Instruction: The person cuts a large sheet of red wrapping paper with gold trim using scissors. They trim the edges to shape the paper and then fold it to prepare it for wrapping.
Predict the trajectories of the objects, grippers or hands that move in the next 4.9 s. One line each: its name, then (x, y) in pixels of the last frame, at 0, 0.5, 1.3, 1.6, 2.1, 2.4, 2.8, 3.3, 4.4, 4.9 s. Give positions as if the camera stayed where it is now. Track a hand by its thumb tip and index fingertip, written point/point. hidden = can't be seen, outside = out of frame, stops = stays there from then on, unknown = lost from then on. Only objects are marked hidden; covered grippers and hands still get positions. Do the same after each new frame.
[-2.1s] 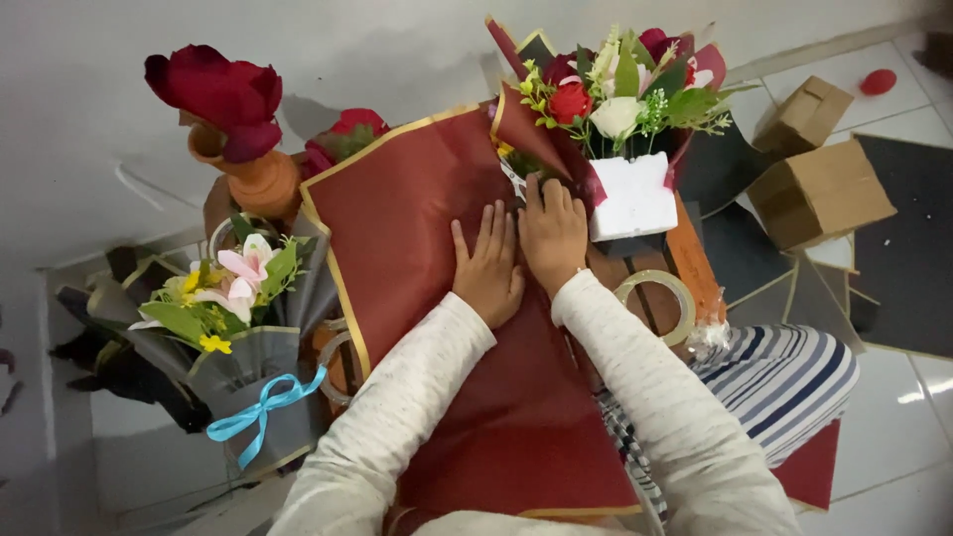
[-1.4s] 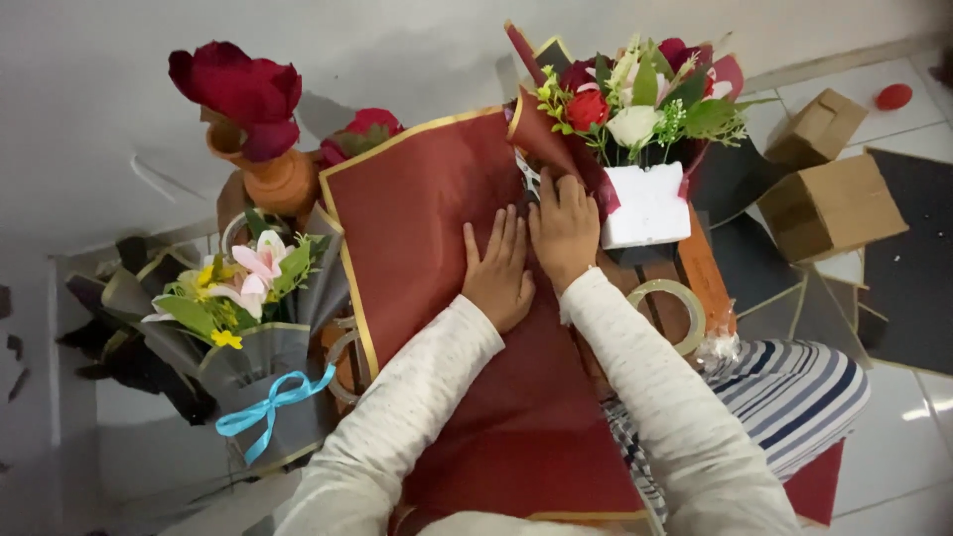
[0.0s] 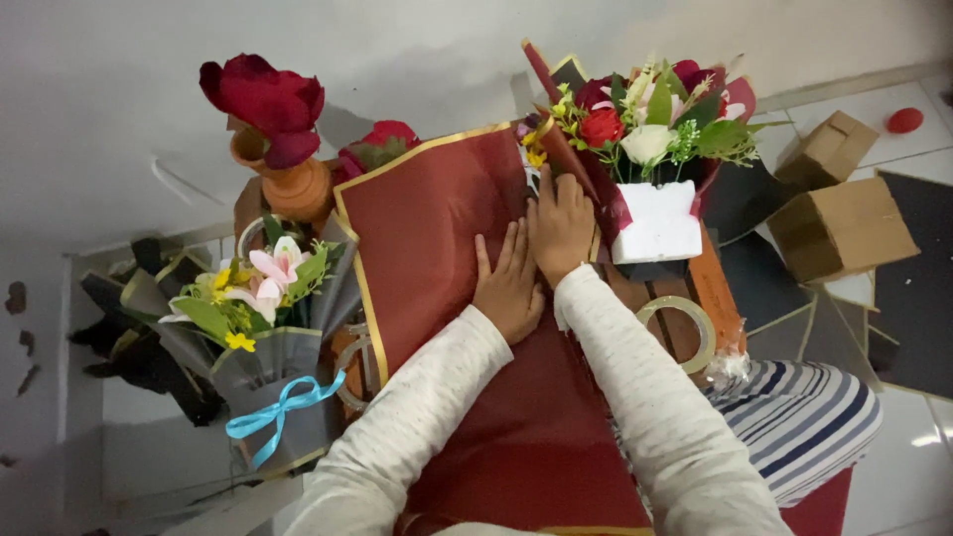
black-handled scissors: (535, 179) (534, 166) (557, 177) (665, 337) (749, 443) (704, 473) (658, 441) (375, 518) stops
red wrapping sheet with gold trim: (476, 317) (474, 319) (474, 324) (482, 336) (486, 359) (483, 372) (480, 378) (480, 365) (445, 334) (390, 358)
red wrapping sheet with gold trim: hidden hidden hidden hidden hidden hidden hidden hidden (789, 482) (746, 230)
left hand: (536, 287)/(537, 235) (536, 289)/(537, 237) (535, 290)/(532, 235) (538, 293)/(542, 245) (426, 404)/(393, 359) (403, 398)/(362, 362) (400, 378)/(377, 363) (399, 362)/(385, 334) (360, 314)/(366, 338) (285, 381)/(234, 356)
right hand: (530, 200)/(544, 166) (527, 186)/(545, 149) (561, 191)/(572, 169) (675, 328)/(682, 305) (703, 315)/(696, 298) (641, 322)/(652, 311) (646, 281)/(651, 284) (728, 287)/(797, 251) (840, 203)/(860, 185) (835, 210)/(826, 193)

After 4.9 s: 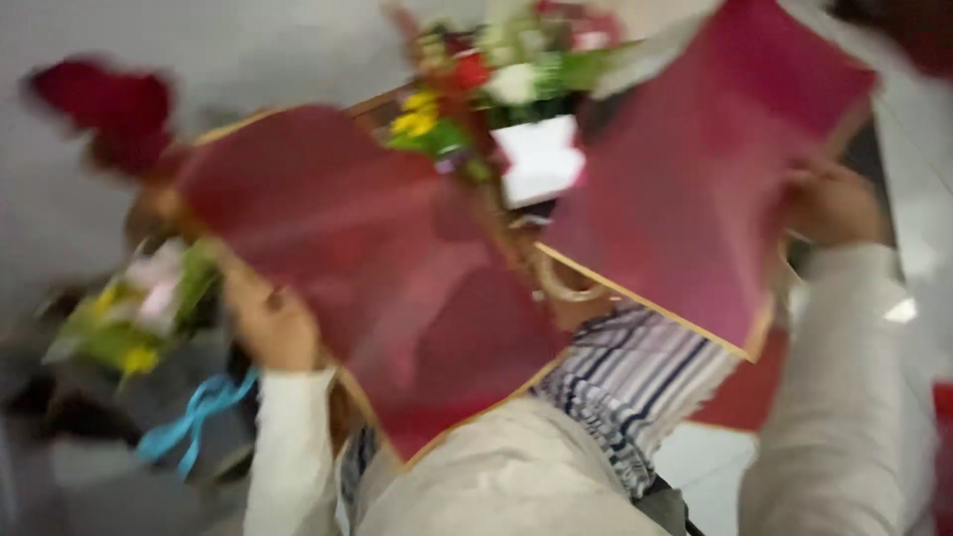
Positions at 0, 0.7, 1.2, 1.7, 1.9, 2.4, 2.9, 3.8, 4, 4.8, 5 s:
red wrapping sheet with gold trim: (384, 275) (180, 394) (180, 394) (272, 292) (352, 264) (399, 245) (419, 279) (438, 271) (453, 275) (523, 296) (530, 312)
red wrapping sheet with gold trim: (712, 186) (513, 168) (510, 158) (582, 237) stops
left hand: (282, 297)/(237, 264) (356, 377)/(321, 331) (505, 329)/(513, 282) (441, 385)/(427, 315) (466, 391)/(449, 303) (440, 339)/(453, 318) (326, 294)/(399, 299) (376, 336)/(350, 322) (384, 334)/(354, 316) (474, 206)/(463, 205) (473, 213)/(463, 214)
right hand: (795, 190)/(788, 176) (590, 182)/(580, 170) (571, 183)/(584, 166) (662, 137)/(663, 105) (562, 277)/(552, 254) (550, 318)/(526, 310) (516, 292)/(511, 288) (480, 187)/(484, 174) (496, 198)/(491, 164) (598, 238)/(600, 216) (612, 244)/(613, 227)

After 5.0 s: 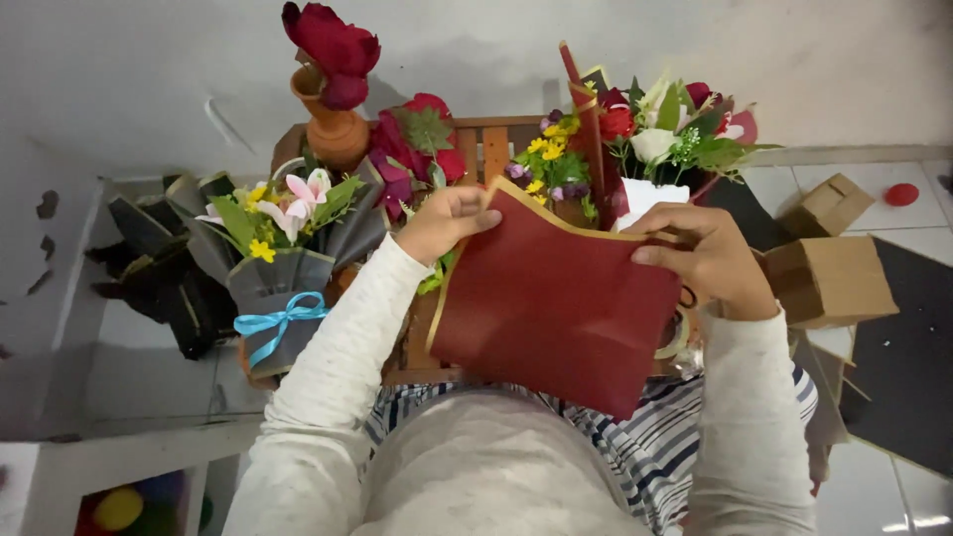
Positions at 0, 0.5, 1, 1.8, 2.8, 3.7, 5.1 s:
red wrapping sheet with gold trim: (554, 302) (566, 290) (563, 275) (597, 203) (502, 283) (498, 290) (507, 295)
left hand: (504, 215)/(494, 215) (496, 211)/(491, 205) (498, 190)/(496, 181) (496, 109)/(470, 80) (417, 321)/(439, 299) (433, 313)/(442, 293) (441, 301)/(446, 289)
right hand: (635, 259)/(638, 242) (660, 256)/(660, 230) (657, 256)/(654, 234) (713, 204)/(723, 199) (468, 355)/(490, 352) (472, 348)/(494, 358) (480, 348)/(492, 336)

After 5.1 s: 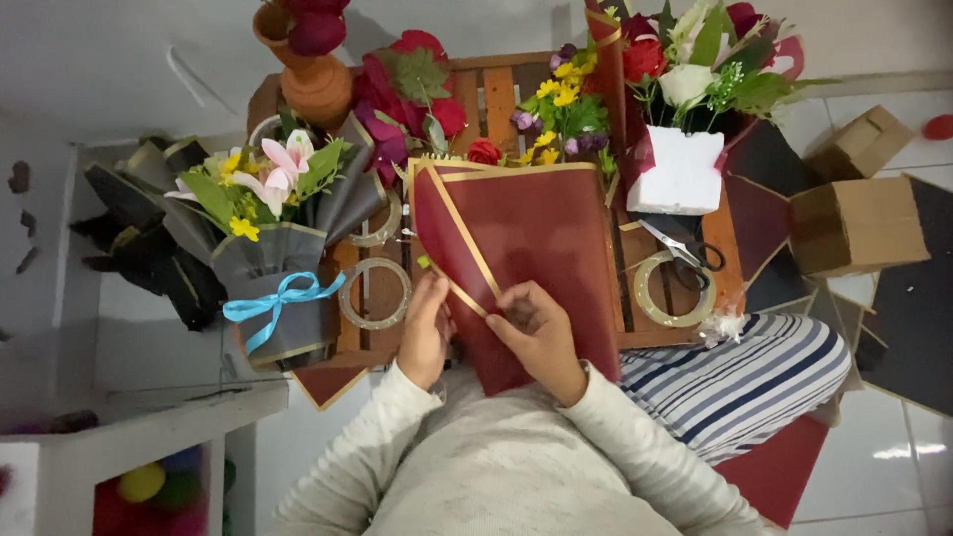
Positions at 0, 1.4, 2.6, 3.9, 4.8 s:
red wrapping sheet with gold trim: (515, 265) (517, 277) (533, 282) (546, 257) (577, 208)
left hand: (443, 272)/(448, 257) (436, 273)/(451, 274) (463, 272)/(471, 277) (457, 303)/(471, 275) (404, 285)/(419, 249)
right hand: (487, 320)/(500, 308) (441, 178)/(419, 163) (490, 179)/(462, 138) (515, 121)/(498, 85) (662, 44)/(657, 4)

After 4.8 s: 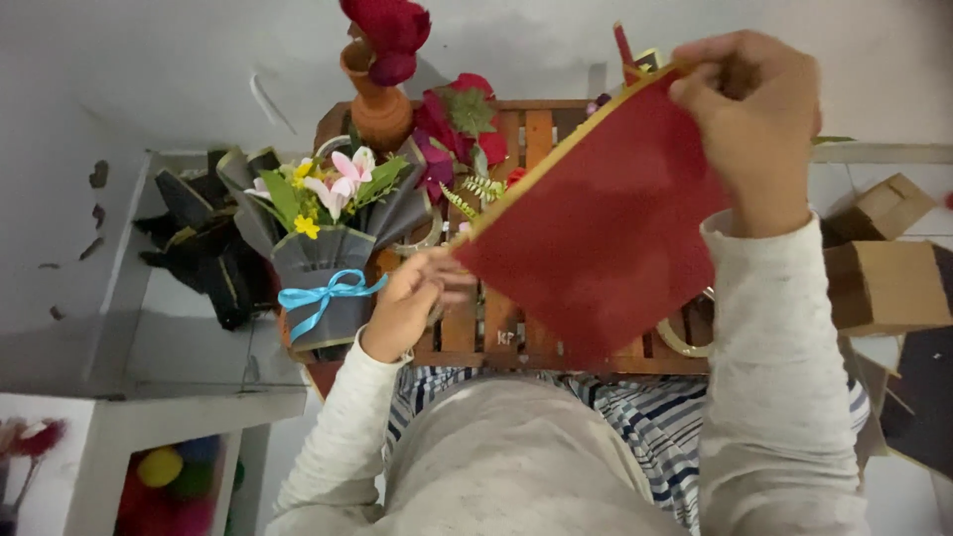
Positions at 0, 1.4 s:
red wrapping sheet with gold trim: (603, 223) (543, 278)
left hand: (439, 286)/(455, 255) (482, 281)/(483, 279)
right hand: (684, 88)/(681, 56) (544, 338)/(565, 289)

